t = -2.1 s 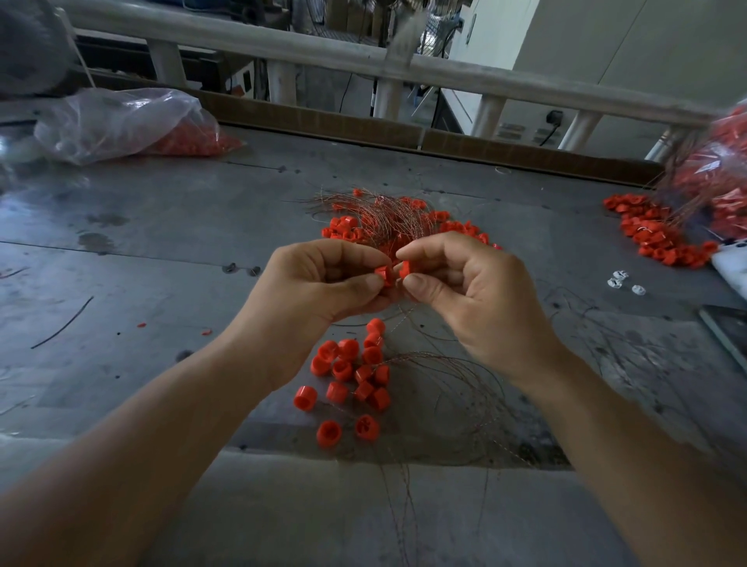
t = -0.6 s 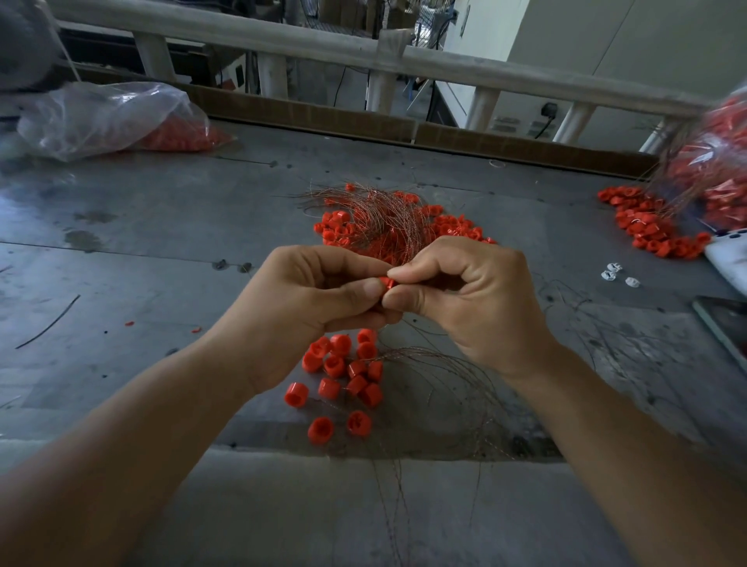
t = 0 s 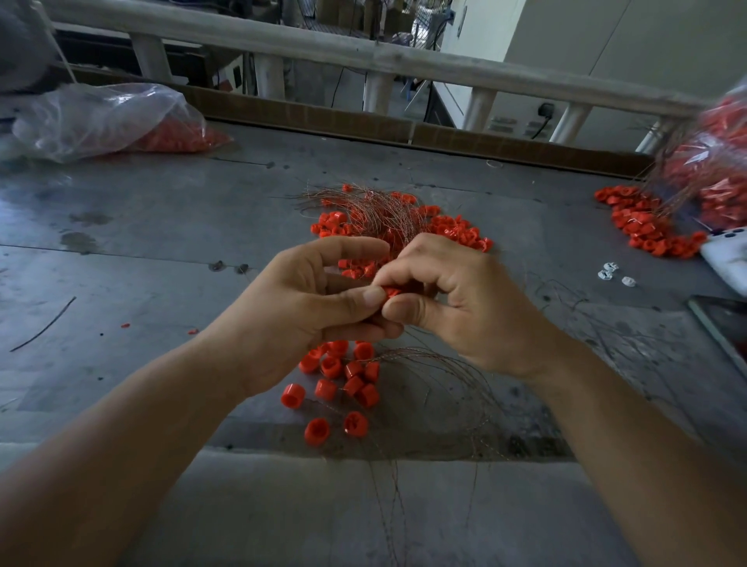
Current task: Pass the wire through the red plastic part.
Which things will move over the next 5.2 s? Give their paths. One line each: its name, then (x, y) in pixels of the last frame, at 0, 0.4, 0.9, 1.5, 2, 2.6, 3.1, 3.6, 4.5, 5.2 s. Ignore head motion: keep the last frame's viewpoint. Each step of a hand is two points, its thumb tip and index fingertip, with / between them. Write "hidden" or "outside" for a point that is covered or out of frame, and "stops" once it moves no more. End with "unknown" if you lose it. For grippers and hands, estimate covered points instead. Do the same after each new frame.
red plastic cap with wire: (391, 293) (392, 286) (393, 277) (402, 277) hidden hidden hidden (313, 334) stops
left hand: (382, 302)/(397, 254) (405, 312)/(407, 226) (403, 269)/(399, 217) (404, 265)/(399, 224) (398, 299)/(410, 257) (358, 268)/(361, 264) (352, 347)/(357, 331) (347, 306)/(349, 308) (337, 245)/(338, 225) (295, 232)/(301, 248)
right hand: (370, 298)/(358, 282) (366, 297)/(368, 298) (376, 286)/(374, 271) (375, 285)/(379, 281) (360, 317)/(366, 266) (392, 265)/(391, 276) (401, 322)/(409, 330) (385, 351)/(381, 350) (433, 252)/(436, 267) (442, 246)/(445, 261)

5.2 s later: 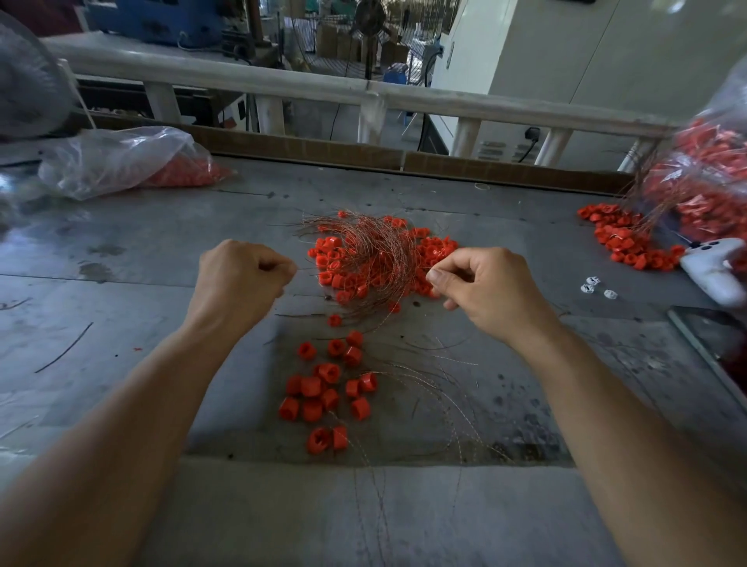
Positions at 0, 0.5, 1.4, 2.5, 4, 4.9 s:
red plastic cap with wire: hidden hidden (331, 243) (377, 274) (386, 275) (378, 266)
left hand: (290, 259)/(296, 274) (234, 191)/(236, 198) (402, 284)/(405, 255) (389, 298)/(390, 260) (370, 290)/(398, 266) (369, 287)/(385, 268)
right hand: (425, 268)/(427, 283) (425, 267)/(423, 279) (401, 260)/(394, 247) (411, 256)/(412, 266) (406, 278)/(395, 281) (453, 246)/(456, 249)

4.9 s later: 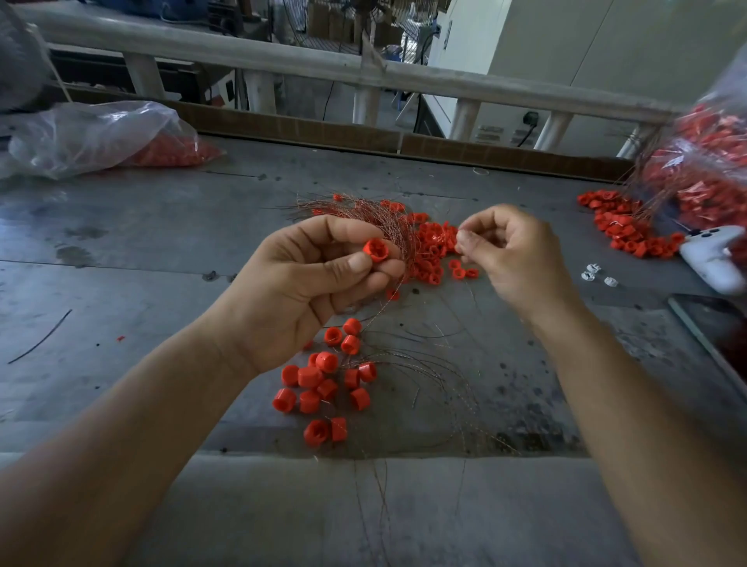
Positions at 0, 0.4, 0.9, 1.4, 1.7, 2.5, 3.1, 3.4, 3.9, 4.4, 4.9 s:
red plastic cap with wire: (376, 249) (372, 245) (376, 259) (374, 266) (370, 268) (374, 276) (376, 282) (377, 286) (389, 287) (364, 269) (338, 249)
small red plastic insert: hidden hidden (446, 237) (397, 257) (384, 266) (381, 274) (383, 280) hidden hidden hidden hidden
left hand: (368, 270)/(385, 250) (360, 263)/(382, 243) (368, 277)/(386, 255) (372, 282)/(384, 260) (371, 285)/(381, 261) (377, 292)/(385, 268) (370, 298)/(392, 285) (373, 303)/(394, 288) (414, 319)/(410, 222) (398, 297)/(403, 229) (352, 241)/(360, 237)
right hand: (453, 230)/(457, 233) (426, 270)/(429, 264) (436, 248)/(444, 229) (396, 268)/(389, 245) (376, 276)/(374, 250) (373, 285)/(374, 245) (370, 288)/(374, 250) (372, 298)/(371, 265) (372, 295)/(373, 291) (361, 300)/(369, 288) (384, 268)/(380, 267)

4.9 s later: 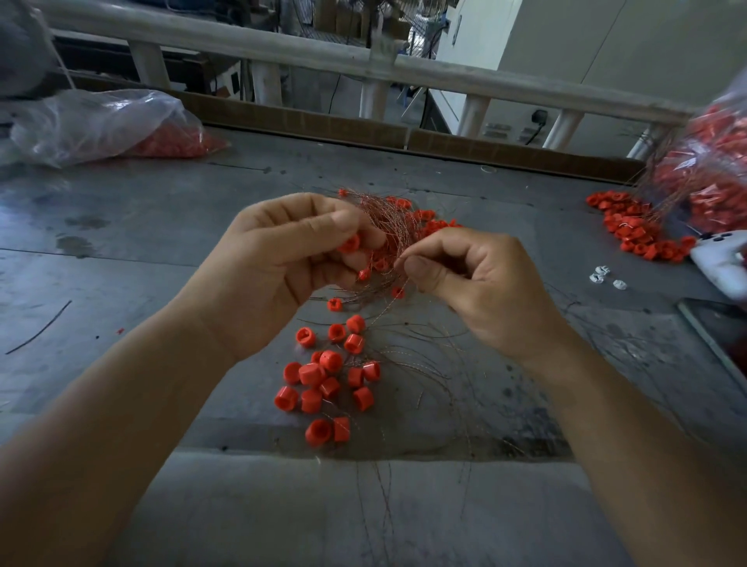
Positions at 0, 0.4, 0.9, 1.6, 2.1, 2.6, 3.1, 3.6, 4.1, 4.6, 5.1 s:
red plastic cap with wire: (349, 243) (331, 303) (335, 343) stops
red plastic cap with wire: hidden hidden hidden hidden (448, 231) (398, 235) (321, 241) (374, 254) (386, 257) (388, 244) (391, 245)
left hand: (364, 235)/(372, 231) (349, 281)/(346, 277) (306, 260)/(312, 209) (309, 266)/(326, 241) (319, 250)/(324, 247) (385, 256)/(399, 227) (380, 256)/(387, 225) (378, 282)/(385, 242) (394, 283)/(406, 243) (378, 271)/(405, 237) (384, 271)/(410, 237)
right hand: (394, 264)/(391, 263) (374, 310)/(372, 310) (375, 321)/(382, 316) (424, 251)/(428, 262) (429, 247)/(430, 258) (388, 263)/(382, 215) (452, 201)/(460, 193) (434, 221)/(436, 201) (403, 259)/(397, 253) (412, 256)/(408, 260) (405, 257)/(403, 256)

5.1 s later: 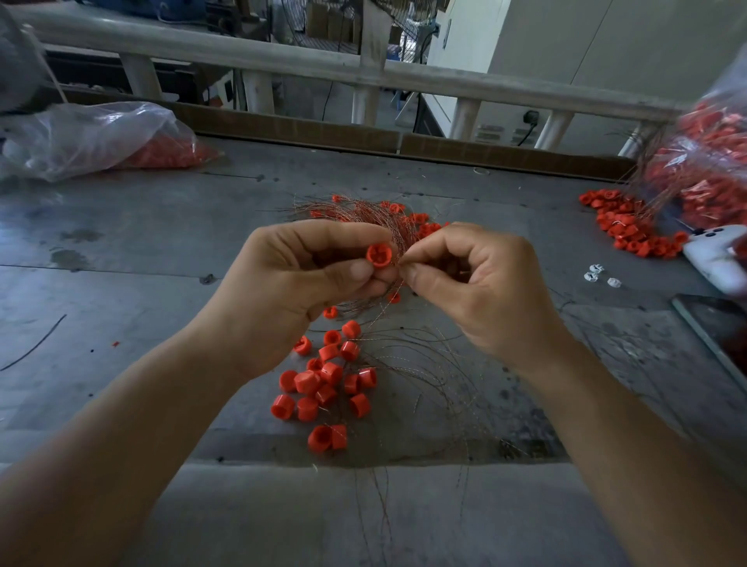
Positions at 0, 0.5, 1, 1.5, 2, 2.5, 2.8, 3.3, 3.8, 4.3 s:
red plastic cap with wire: (379, 254) (380, 260) (373, 252) (380, 260) (384, 266) (376, 267) (374, 270) (369, 270) (369, 279) (370, 276)
small red plastic insert: hidden hidden hidden hidden (436, 245) (399, 259) (391, 261) (380, 268) (376, 278) (375, 276)
left hand: (372, 280)/(398, 245) (371, 283)/(395, 257) (362, 274)/(388, 251) (368, 282)/(395, 260) (373, 286)/(403, 257) (372, 283)/(385, 261) stops
right hand: (395, 265)/(392, 264) (388, 288)/(396, 273) (445, 261)/(439, 260) (438, 274)/(433, 266) (432, 246)/(434, 240) (395, 264)/(385, 242) (387, 266)/(381, 243) (380, 272)/(371, 240) (380, 278)/(376, 251) (377, 277)/(374, 252)

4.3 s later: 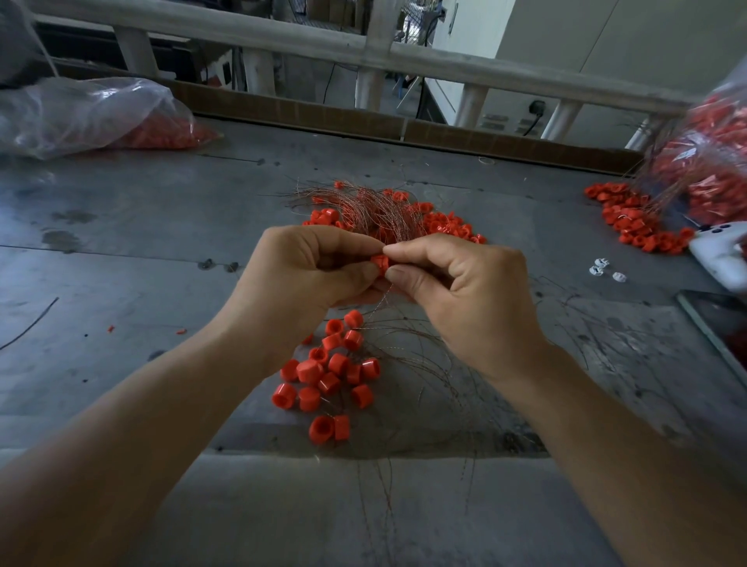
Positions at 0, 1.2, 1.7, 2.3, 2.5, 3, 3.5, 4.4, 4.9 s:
red plastic cap with wire: (379, 263) (381, 268) (384, 271) (385, 267) (386, 269) (392, 274) (397, 276) (397, 271) (387, 273)
left hand: (383, 277)/(396, 248) (382, 283)/(402, 263) (385, 287)/(402, 261) (384, 281)/(410, 261) (382, 282)/(408, 267) (387, 294)/(408, 278) (419, 298)/(417, 217) (392, 289)/(399, 228) (396, 289)/(401, 226)
right hand: (387, 265)/(383, 238) (388, 268)/(383, 241) (391, 272)/(387, 249) (389, 273)/(388, 242) (385, 276)/(389, 227) (380, 279)/(380, 224) (381, 270)/(377, 279) (399, 249)/(364, 270) (390, 268)/(367, 260)

